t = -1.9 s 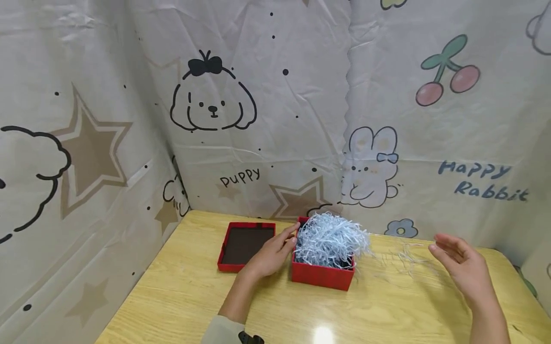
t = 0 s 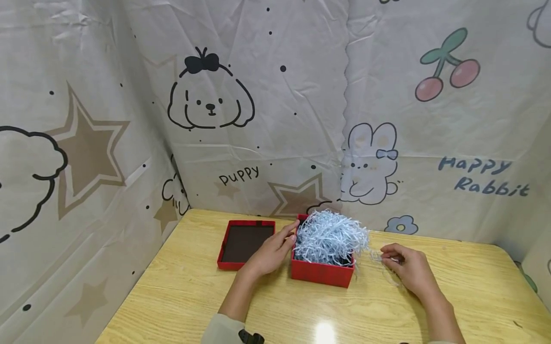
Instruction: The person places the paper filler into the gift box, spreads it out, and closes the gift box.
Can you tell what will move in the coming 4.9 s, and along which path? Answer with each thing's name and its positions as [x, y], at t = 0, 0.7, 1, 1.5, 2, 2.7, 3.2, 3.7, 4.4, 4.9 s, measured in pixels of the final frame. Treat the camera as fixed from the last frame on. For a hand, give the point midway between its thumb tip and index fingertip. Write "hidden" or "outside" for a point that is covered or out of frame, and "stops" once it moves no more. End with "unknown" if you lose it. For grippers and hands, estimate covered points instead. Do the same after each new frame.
pile of light blue shredded paper filler: [331, 238] [331, 238] [331, 238] [331, 238] [322, 241] [321, 243] [318, 244] [322, 244] [326, 239] [325, 239]
small tuft of light blue paper strands: [381, 258] [382, 233] [373, 215] [333, 207] hidden hidden hidden hidden hidden hidden
right hand: [378, 252] [381, 226] [371, 210] [336, 207] [317, 226] [302, 243] [306, 236] [317, 231] [303, 247] [309, 245]

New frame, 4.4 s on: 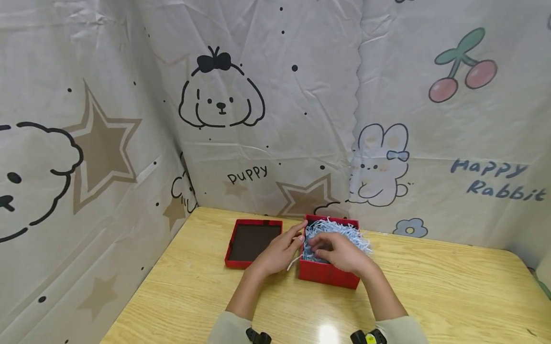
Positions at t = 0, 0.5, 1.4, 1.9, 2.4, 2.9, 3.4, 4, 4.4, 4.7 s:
right hand: [311, 248] [316, 246] [366, 227] [355, 231] [320, 234] [309, 239] [338, 219] [360, 227] [356, 225] [341, 228]

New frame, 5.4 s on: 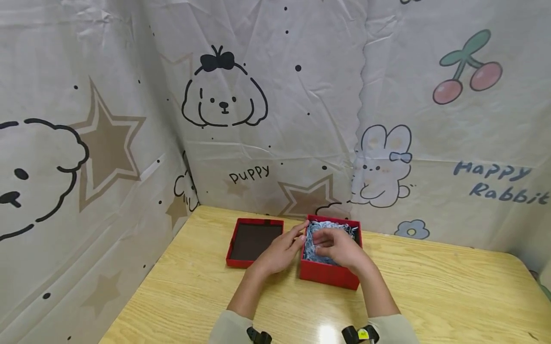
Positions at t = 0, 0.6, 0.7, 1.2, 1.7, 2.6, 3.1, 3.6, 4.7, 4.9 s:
red gift box lid with ribbon bow: [255, 243] [255, 243] [255, 243] [255, 243] [255, 243] [255, 243] [254, 244] [256, 242] [305, 221] [318, 223]
pile of light blue shredded paper filler: [326, 242] [330, 244] [330, 244] [327, 244] [324, 243] [336, 261] stops
left hand: [306, 228] [306, 228] [306, 228] [306, 228] [306, 228] [236, 216] [229, 232] [234, 241] [276, 220] [288, 221]
right hand: [312, 243] [340, 231] [345, 233] [325, 240] [320, 248] [286, 234] [271, 246] [276, 246] [329, 228] [343, 227]

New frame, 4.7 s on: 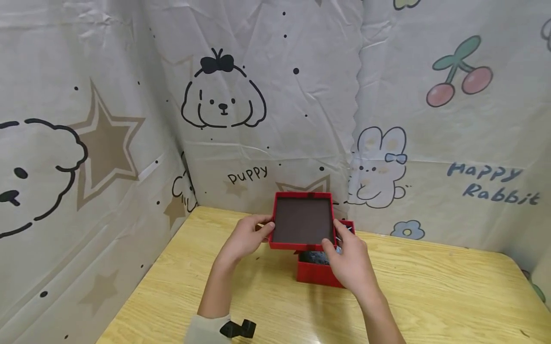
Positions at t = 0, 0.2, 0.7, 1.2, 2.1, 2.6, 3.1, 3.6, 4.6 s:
red gift box lid with ribbon bow: [302, 221] [315, 222] [330, 226] [332, 225] [334, 221] [330, 225] [327, 229] [328, 235] [332, 238]
left hand: [274, 220] [285, 221] [298, 222] [298, 221] [300, 216] [303, 224] [301, 244] [303, 251] [306, 253]
right hand: [326, 227] [340, 227] [360, 227] [360, 220] [370, 213] [358, 225] [351, 243] [350, 252] [352, 254]

